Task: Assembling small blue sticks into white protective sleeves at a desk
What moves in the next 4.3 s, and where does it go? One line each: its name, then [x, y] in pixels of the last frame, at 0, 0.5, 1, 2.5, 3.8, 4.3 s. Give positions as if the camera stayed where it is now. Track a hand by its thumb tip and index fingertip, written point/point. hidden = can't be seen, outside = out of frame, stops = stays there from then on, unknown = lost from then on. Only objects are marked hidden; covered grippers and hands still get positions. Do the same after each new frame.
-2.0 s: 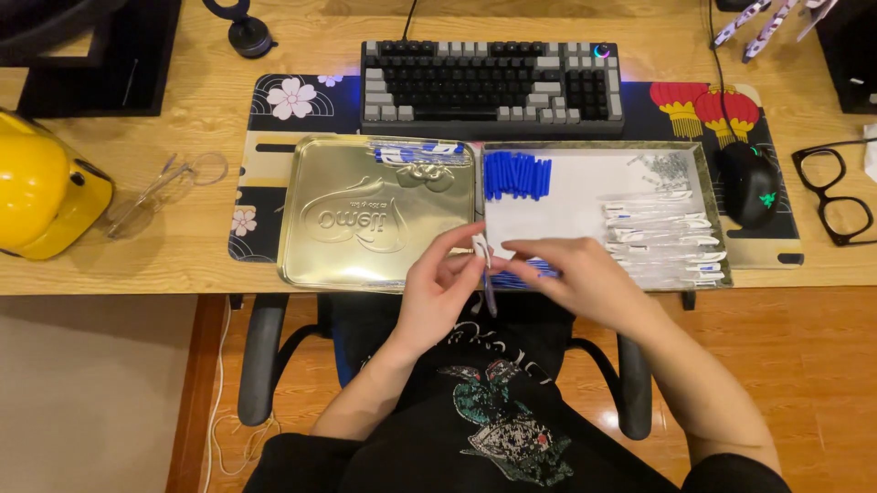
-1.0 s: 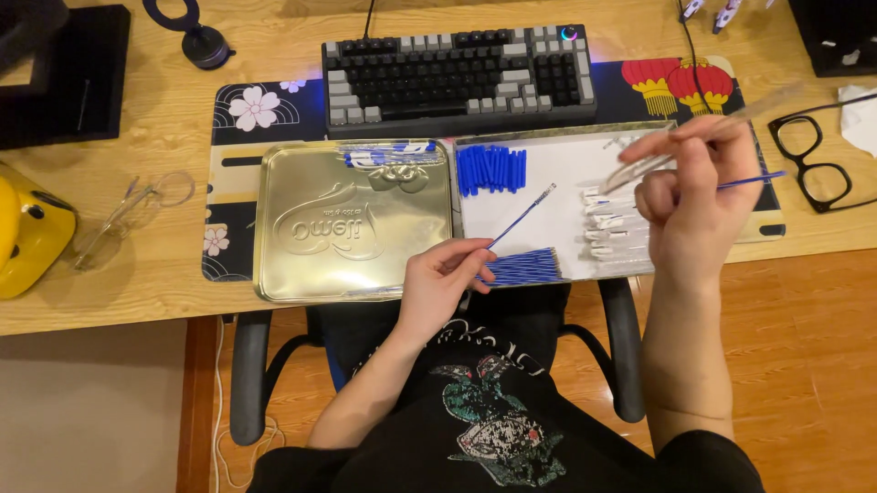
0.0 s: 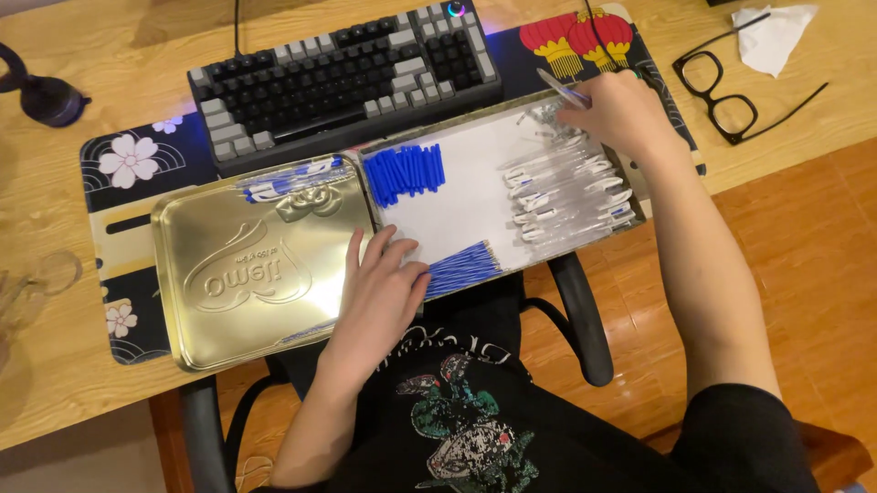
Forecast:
thin blue stick: [571, 97] [641, 140] [638, 112] [567, 163] [406, 312] [464, 339]
clear pen barrel with white clip: [560, 90] [581, 153] [577, 106] hidden hidden hidden
clear pen barrel with white clip: hidden hidden hidden [287, 203] [369, 333] [365, 338]
blue pen plunger: hidden hidden hidden hidden [369, 312] [349, 298]
left hand: [429, 278]/[425, 276] [464, 294]/[455, 259] [456, 293]/[451, 262] [294, 240]/[267, 206] [385, 323]/[375, 307] [357, 317]/[357, 291]
right hand: [561, 115]/[585, 129] [599, 168]/[606, 166] [591, 135]/[601, 99] [531, 182]/[526, 180] [414, 320]/[398, 278] [416, 335]/[403, 327]

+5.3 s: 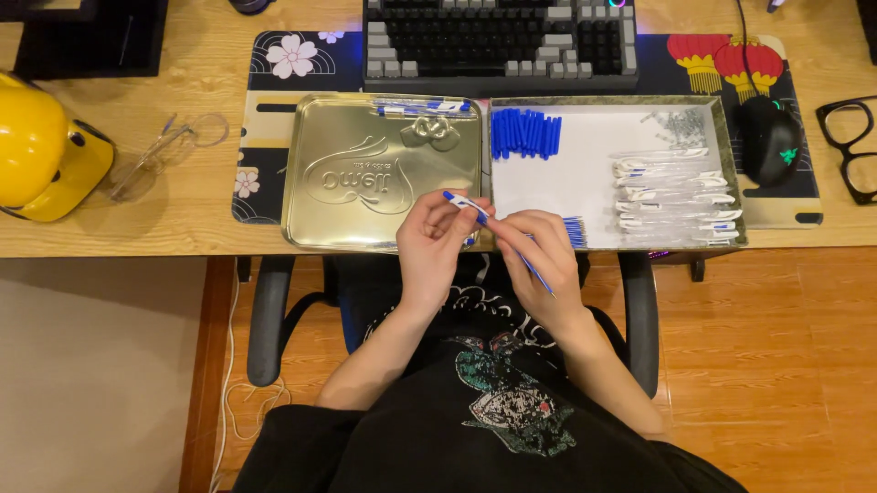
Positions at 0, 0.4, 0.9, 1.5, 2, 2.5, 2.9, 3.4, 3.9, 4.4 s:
thin blue stick: [529, 266] [555, 242] [568, 226] [629, 207] [528, 112] [504, 133] [525, 222] [591, 172] [711, 121] [702, 98]
clear pen barrel with white clip: [480, 215] [483, 248] [506, 251] [518, 275] [519, 273] [515, 270] [489, 216] [533, 173] [663, 110] [689, 74]
blue pen plunger: [449, 196] [481, 223] [524, 236] [557, 213] [523, 123] hidden hidden hidden hidden hidden
thin blue pen refill: hidden hidden hidden hidden hidden hidden [495, 219] [527, 182] [535, 187] [536, 220]
left hand: [475, 208]/[466, 191] [503, 238]/[497, 217] [523, 259]/[513, 234] [531, 267]/[532, 253] [531, 267]/[533, 249] [527, 262]/[530, 243] [473, 211]/[462, 185] [499, 227]/[505, 217] [498, 225]/[507, 216] [506, 228]/[509, 223]
right hand: [500, 237]/[492, 224] [527, 235]/[506, 233] [543, 228]/[523, 217] [568, 198]/[560, 192] [523, 118]/[515, 109] [508, 144]/[503, 129] [506, 228]/[495, 201] [526, 180]/[530, 175] [660, 101]/[648, 112] [645, 100]/[646, 104]

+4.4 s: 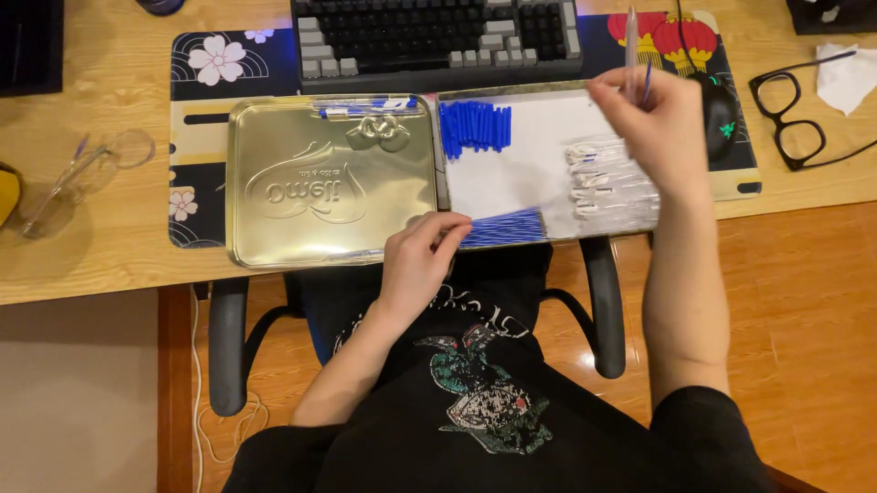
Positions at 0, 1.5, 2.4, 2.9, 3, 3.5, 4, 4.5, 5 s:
thin blue stick: [647, 82] [646, 111] [640, 110] [657, 112] [676, 103] [526, 267] [514, 264] [537, 249] [552, 263]
thin blue pen refill: [496, 216] [492, 199] stops
clear pen barrel with white clip: hidden hidden [359, 114] [364, 152] [363, 151] [441, 226] [443, 225] [445, 247] [446, 258]
blue pen plunger: hidden hidden hidden hidden hidden [398, 233] [403, 228] [436, 237] [487, 246]
left hand: [466, 229]/[468, 224] [405, 196]/[398, 157] [362, 161]/[345, 118] [342, 161]/[333, 158] [348, 162]/[346, 159] [444, 232]/[438, 214] [447, 229]/[438, 211] [463, 247]/[456, 230] [473, 258]/[470, 241]
right hand: [592, 87]/[593, 90] [627, 116]/[665, 140] [630, 116]/[631, 135] [645, 111]/[625, 119] [657, 112]/[645, 170] [479, 251]/[462, 240] [472, 244]/[453, 232] [502, 242]/[471, 244] [483, 244]/[479, 235]

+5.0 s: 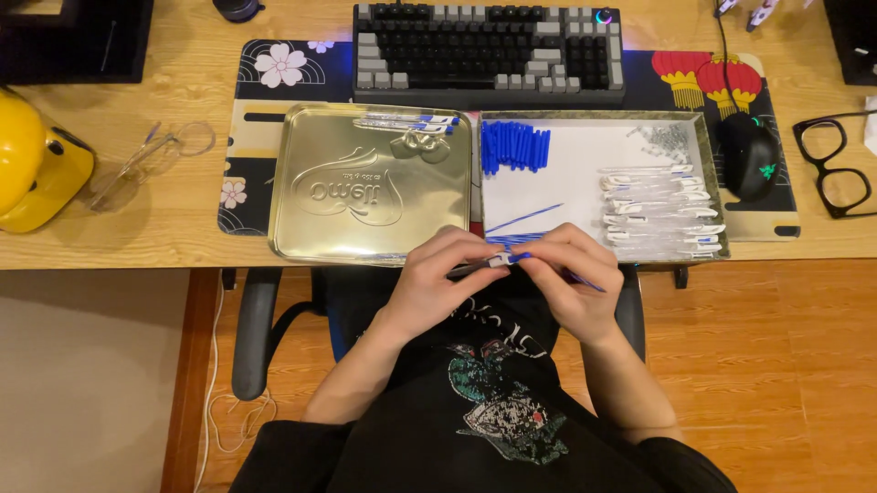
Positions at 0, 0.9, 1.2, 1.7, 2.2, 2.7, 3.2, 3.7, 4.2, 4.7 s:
thin blue stick: [581, 279] [505, 151] [543, 154] [605, 146] [699, 133] [666, 147] [710, 110] [706, 150] [692, 153] [675, 138]
clear pen barrel with white clip: [480, 264] [449, 227] [443, 237] [505, 202] [637, 112] [653, 98] [702, 98] hidden hidden hidden
thin blue pen refill: hidden hidden hidden [505, 203] [558, 181] [554, 176] [545, 219] hidden hidden hidden
left hand: [504, 268]/[503, 251] [459, 231]/[459, 223] [451, 226]/[458, 209] [444, 213]/[449, 198] [523, 221]/[531, 216] [520, 212]/[526, 192] [480, 221]/[495, 221] [555, 251]/[552, 220] [518, 231]/[520, 198] [423, 251]/[424, 238]
right hand: [515, 255]/[513, 246] [517, 144]/[506, 134] [540, 153]/[526, 135] [527, 208]/[519, 197] [623, 121]/[620, 115] [593, 137]/[592, 139] [681, 126]/[722, 145] [688, 175]/[685, 169] [669, 170]/[679, 177] [647, 145]/[649, 161]

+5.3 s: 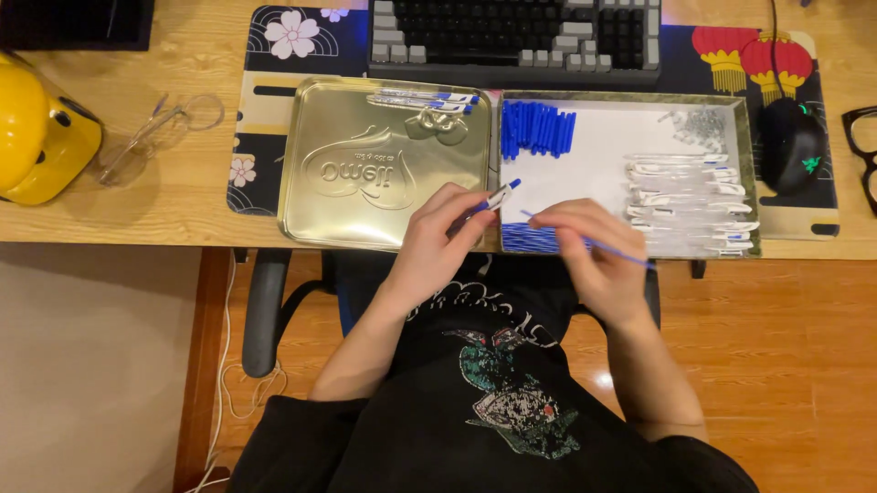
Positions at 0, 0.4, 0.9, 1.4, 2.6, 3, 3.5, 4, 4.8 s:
thin blue stick: [595, 244] [559, 272] [565, 258] [608, 221] [667, 127] [612, 107] [517, 109] [547, 195] [808, 133]
clear pen barrel with white clip: [477, 210] [499, 230] [500, 232] [494, 238] [500, 149] [397, 147] [423, 135] [477, 130] [690, 83]
blue pen plunger: [515, 183] [489, 180] [479, 190] [481, 203] [575, 124] [576, 87] hidden hidden hidden
thin blue pen refill: hidden hidden hidden hidden hidden [402, 187] [425, 175] [491, 163] [541, 164]
left hand: [490, 214]/[496, 195] [500, 224]/[502, 203] [496, 222]/[496, 207] [500, 236]/[501, 223] [505, 189]/[510, 174] [402, 165]/[409, 155] [422, 154]/[432, 139] [455, 155]/[454, 121] [495, 196]/[509, 190]
right hand: [553, 227]/[536, 220] [519, 238]/[505, 225] [525, 235]/[507, 222] [571, 215]/[532, 225] [596, 120]/[590, 114] [584, 105]/[578, 104] [524, 115]/[516, 99] [508, 192]/[502, 160] [775, 70]/[751, 83]

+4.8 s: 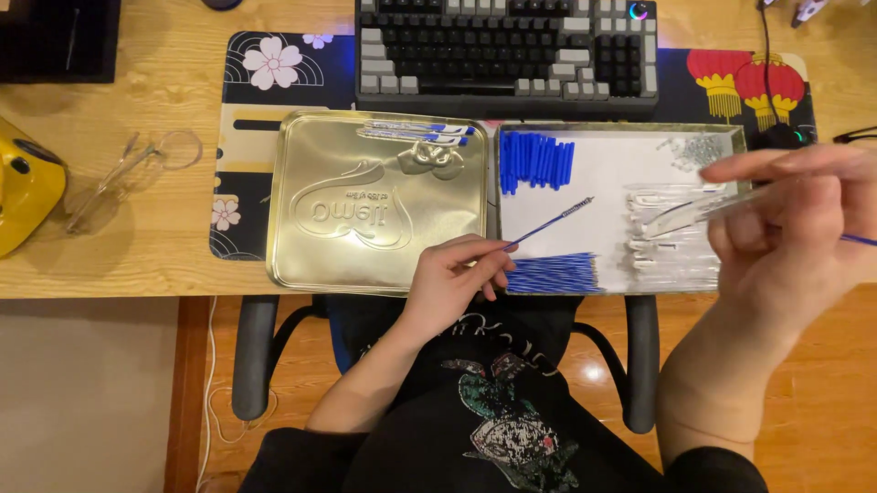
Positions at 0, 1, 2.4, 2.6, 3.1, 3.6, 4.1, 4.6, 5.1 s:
thin blue stick: [856, 240] [750, 135] [707, 170] [714, 178] [709, 249] [693, 298] [670, 370] [633, 483] [601, 349]
clear pen barrel with white clip: [740, 200] [751, 114] hidden hidden hidden hidden hidden hidden hidden
thin blue pen refill: [551, 223] [580, 249] hidden hidden hidden hidden hidden hidden hidden
clear pen with white clip and blue plunger: [415, 137] [415, 137] [415, 137] [415, 137] [416, 152] [514, 265] [496, 284] [472, 276] [519, 300]
left hand: [503, 256]/[517, 249] [571, 292]/[567, 252] [359, 201]/[337, 169] [375, 207]/[347, 168] [395, 189]/[422, 156] [504, 279]/[511, 261] [492, 291]/[506, 277] [475, 283]/[488, 264] [508, 289]/[510, 266]
right hand: [822, 173]/[788, 173] [739, 138]/[765, 173] [686, 171]/[692, 176] [691, 174]/[685, 179] [676, 242]/[661, 273] outside outside [607, 431]/[588, 418] [549, 317]/[544, 307]

